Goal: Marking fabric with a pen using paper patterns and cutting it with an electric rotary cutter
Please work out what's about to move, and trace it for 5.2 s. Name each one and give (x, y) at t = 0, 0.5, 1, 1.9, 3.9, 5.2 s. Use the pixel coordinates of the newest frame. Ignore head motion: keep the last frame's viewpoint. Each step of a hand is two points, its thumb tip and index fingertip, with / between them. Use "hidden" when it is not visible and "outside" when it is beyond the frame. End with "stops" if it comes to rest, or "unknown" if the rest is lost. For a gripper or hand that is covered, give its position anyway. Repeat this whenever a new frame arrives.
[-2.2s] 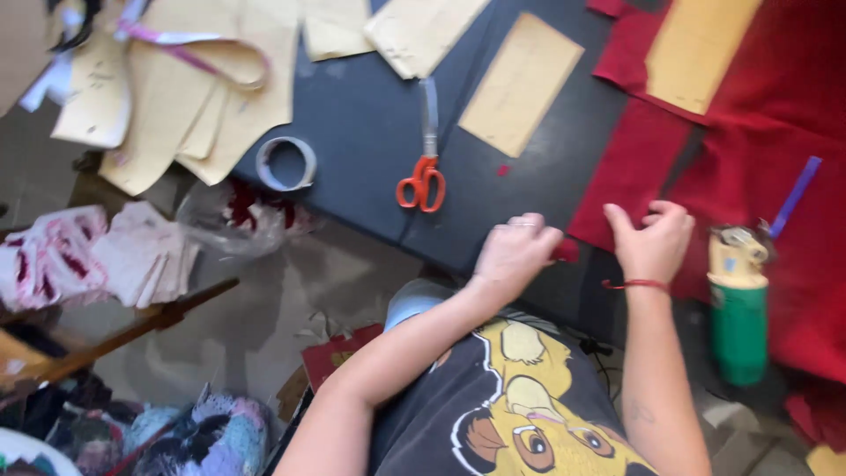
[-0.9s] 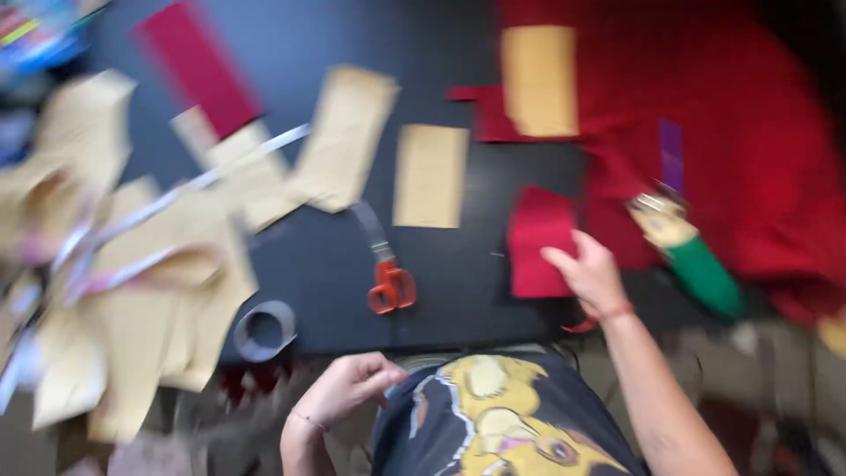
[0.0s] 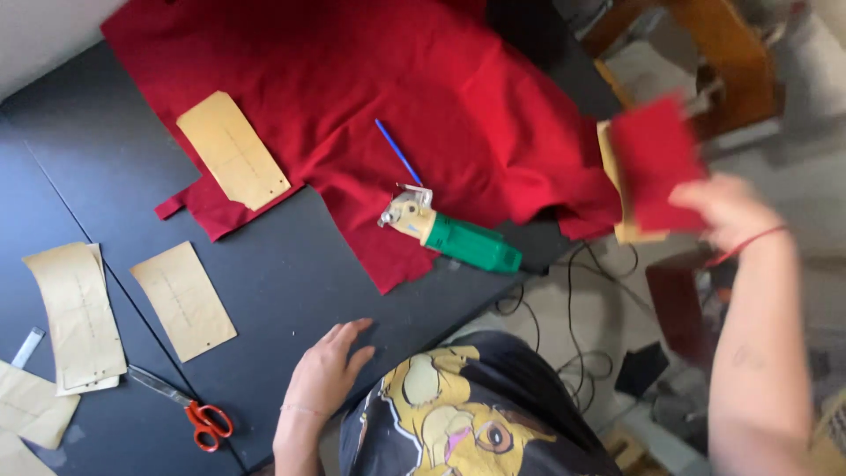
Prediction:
green electric rotary cutter: (452, 237) (452, 237) (417, 276) (393, 314) stops
blue pen: (398, 152) (398, 152) (398, 152) (354, 205) (282, 190) (286, 238)
large red fabric sheet: (377, 112) (377, 112) (377, 112) (377, 112) (287, 128) (263, 134)
cut red fabric piece: (657, 165) (616, 209) (616, 209) (616, 209) hidden hidden
long rectangular paper pattern: (26, 403) (26, 403) (26, 403) (26, 403) (26, 403) outside
left hand: (370, 349)/(368, 324) (287, 284)/(255, 255) (238, 251)/(218, 232) (220, 244)/(226, 224) (150, 175)/(158, 153) (37, 387)/outside
right hand: (669, 196)/(669, 194) (428, 238)/(443, 215) (409, 301)/(402, 259) (371, 213)/(373, 205) (250, 189)/(235, 159) (263, 261)/(245, 216)

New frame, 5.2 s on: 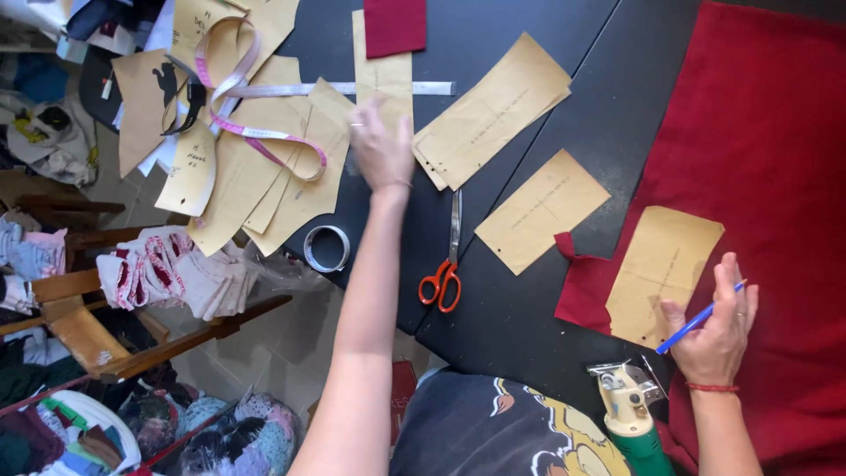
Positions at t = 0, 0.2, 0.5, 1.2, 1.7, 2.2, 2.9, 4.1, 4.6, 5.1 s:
blue pen: (701, 317) (690, 320) (737, 320) (754, 174) (742, 166) (732, 167) outside (819, 223) (748, 225) (716, 194)
long rectangular paper pattern: (383, 82) (368, 96) (337, 99) (710, 117) (704, 109) (696, 115) (689, 124) (690, 114) (678, 141) (678, 141)
left hand: (405, 126)/(378, 105) (375, 128)/(338, 109) (353, 153)/(332, 141) (687, 137)/(715, 105) (700, 125)/(727, 67) (682, 122)/(720, 62) (712, 110)/(756, 50) (706, 172)/(759, 82) (714, 183)/(748, 103) (715, 176)/(746, 103)
right hand: (661, 306)/(717, 269) (658, 301)/(713, 268) (721, 286)/(771, 264) (725, 162)/(778, 137) (722, 148)/(762, 123) (711, 150)/(747, 126) (832, 48)/(826, 46) (809, 206)/(814, 187) (745, 205)/(730, 190) (681, 191)/(688, 187)

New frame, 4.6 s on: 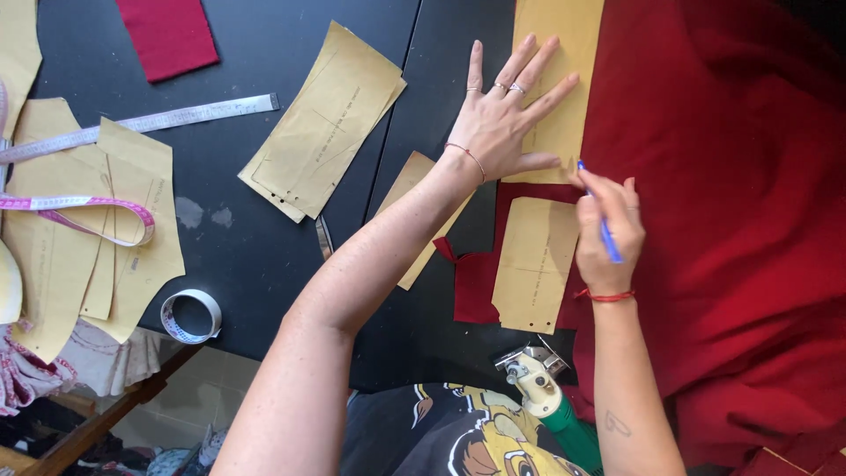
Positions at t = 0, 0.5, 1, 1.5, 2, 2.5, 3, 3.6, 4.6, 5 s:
blue pen: (600, 214) (568, 182) (635, 179) (564, 277) (562, 270) (653, 272) (653, 318) (688, 302) (544, 223) (694, 317)
paper pattern with notched corner: (535, 264) (535, 264) (535, 264) (535, 265) (537, 262) (538, 267) (538, 267) (636, 275) (656, 288) (656, 288)
short rectangular paper pattern: (420, 218) (420, 218) (420, 218) (420, 218) (420, 218) (420, 218) (420, 218) (420, 218) (388, 236) (406, 216)
left hand: (567, 166)/(582, 76) (567, 158)/(580, 76) (564, 168)/(580, 77) (565, 156)/(567, 83) (444, 280)/(463, 272) (462, 269)/(470, 264) (499, 166)/(541, 152) (435, 273)/(445, 263) (381, 261)/(352, 241) (384, 243)/(375, 248)
right hand: (594, 196)/(580, 177) (536, 185)/(542, 178) (594, 178)/(600, 178) (525, 296)/(548, 249) (518, 296)/(540, 237) (635, 262)/(640, 246) (619, 303)/(635, 294) (638, 289)/(675, 286) (525, 220)/(524, 208) (685, 292)/(680, 280)

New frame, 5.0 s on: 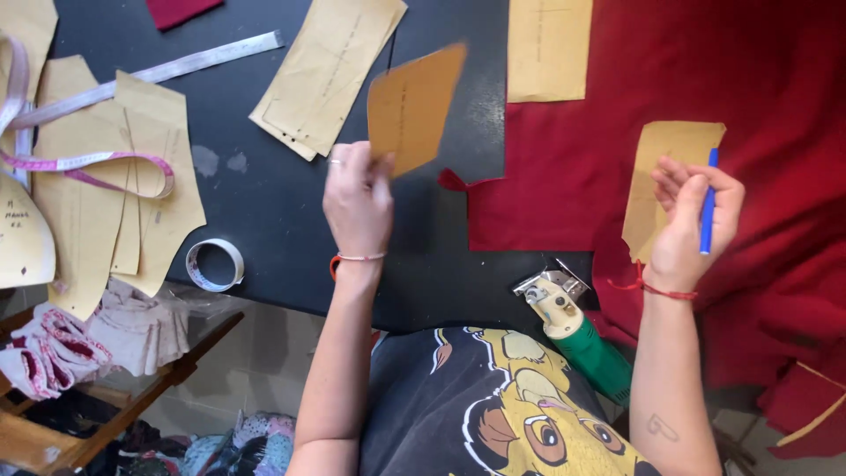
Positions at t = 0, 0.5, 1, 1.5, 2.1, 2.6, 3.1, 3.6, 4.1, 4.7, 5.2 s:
blue pen: (709, 200) (592, 206) (526, 218) (411, 206) (599, 205) (618, 232) (555, 207) (681, 228) (552, 223) (551, 217) (552, 215)
paper pattern with notched corner: (668, 178) (668, 178) (668, 178) (668, 178) (668, 178) (668, 178) (668, 178) (668, 187) (546, 177) (549, 174) (552, 169)
short rectangular paper pattern: (412, 111) (510, 176) (402, 162) stops
curved paper pattern: (328, 71) (328, 71) (328, 71) (322, 58) (549, 134) (564, 172) (489, 137) (303, 109) (307, 118) stops
curved paper pattern: hidden hidden hidden hidden (428, 116) (411, 127) (427, 123) (264, 92) (272, 134) stops
left hand: (393, 162)/(385, 166) (503, 212)/(485, 217) (377, 165)/(348, 147) (260, 109)/(258, 101) (398, 189)/(391, 174) (389, 192)/(369, 165) (406, 203)/(395, 177) (301, 177)/(245, 149) (473, 211)/(492, 203) (480, 224)/(494, 201) (498, 215)/(509, 193)
right hand: (698, 174)/(692, 166) (548, 203)/(572, 175) (495, 217)/(490, 201) (389, 220)/(381, 187) (559, 200)/(587, 173) (574, 228)/(608, 201) (512, 206)/(539, 180) (657, 226)/(665, 203) (532, 234)/(539, 199) (521, 230)/(536, 192) (523, 228)/(540, 190)

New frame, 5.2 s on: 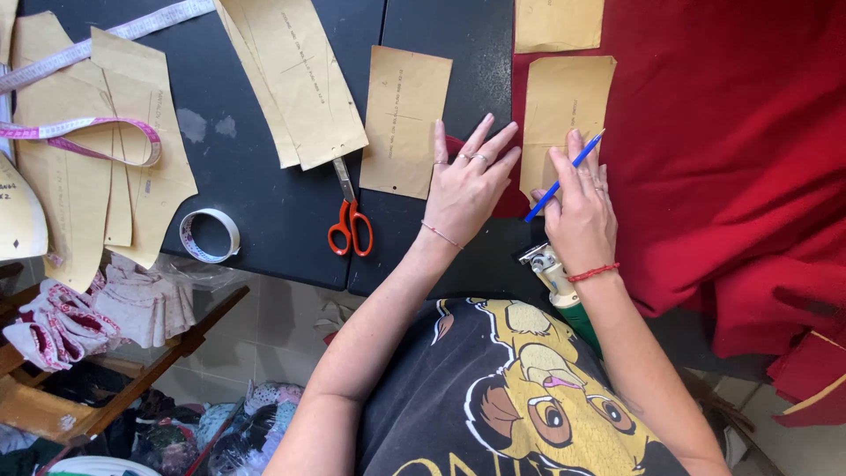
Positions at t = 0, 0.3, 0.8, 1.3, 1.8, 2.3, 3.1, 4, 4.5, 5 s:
blue pen: (563, 177) (562, 178) (562, 175) (672, 166) (620, 112) (603, 267) (546, 119) (707, 204) stops
paper pattern with notched corner: (564, 127) (563, 126) (573, 119) (563, 129) (563, 129) (563, 129) (563, 129) (563, 129) (590, 141) outside
left hand: (505, 179)/(518, 153) (502, 180)/(514, 153) (551, 147)/(569, 115) (549, 149)/(578, 97) (554, 143)/(600, 76) (530, 120)/(601, 74) (576, 195)/(580, 189) (570, 187)/(595, 162) (567, 231)/(602, 195) (704, 354)/(753, 333)
right hand: (531, 192)/(551, 149) (531, 191)/(549, 148) (542, 193)/(551, 153) (661, 149)/(658, 134) (617, 109)/(621, 87) (609, 252)/(596, 248) (522, 141)/(522, 132) (678, 233)/(714, 233) (591, 168)/(583, 169) (824, 291)/outside

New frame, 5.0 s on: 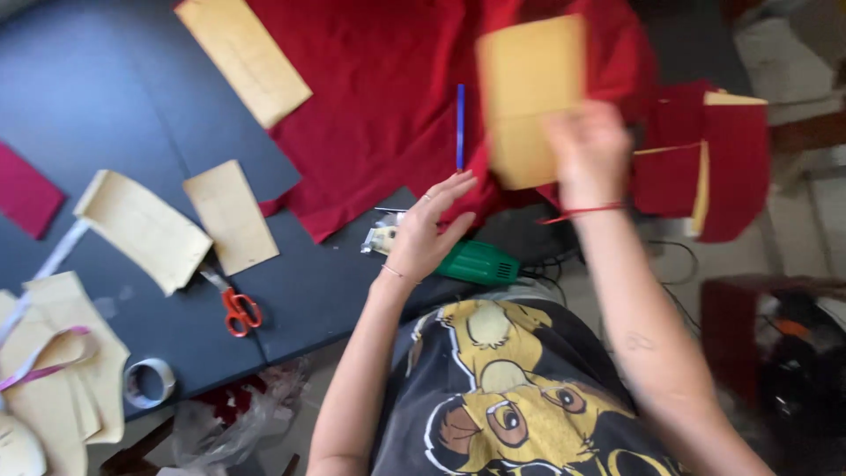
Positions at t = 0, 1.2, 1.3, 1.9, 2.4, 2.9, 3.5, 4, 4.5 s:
green electric rotary cutter: (460, 259) (445, 262) (433, 268) (399, 257) (351, 222) (320, 185) (310, 158) (455, 271) (451, 228)
paper pattern with notched corner: (531, 102) (579, 185) stops
left hand: (473, 218)/(474, 179) (305, 241)/(300, 238) (303, 238)/(299, 237) (295, 235)/(295, 237) (293, 235)/(291, 238) (294, 236)/(293, 239) (275, 239)/(280, 242) (290, 238)/(300, 230) (351, 216)/(351, 201)
right hand: (545, 122)/(570, 109) (405, 287)/(408, 273) (383, 301)/(395, 278) (331, 277)/(370, 258) (272, 250)/(316, 230) (242, 213)/(286, 197) (237, 186)/(280, 169) (391, 289)/(420, 272) (386, 242)/(423, 222)

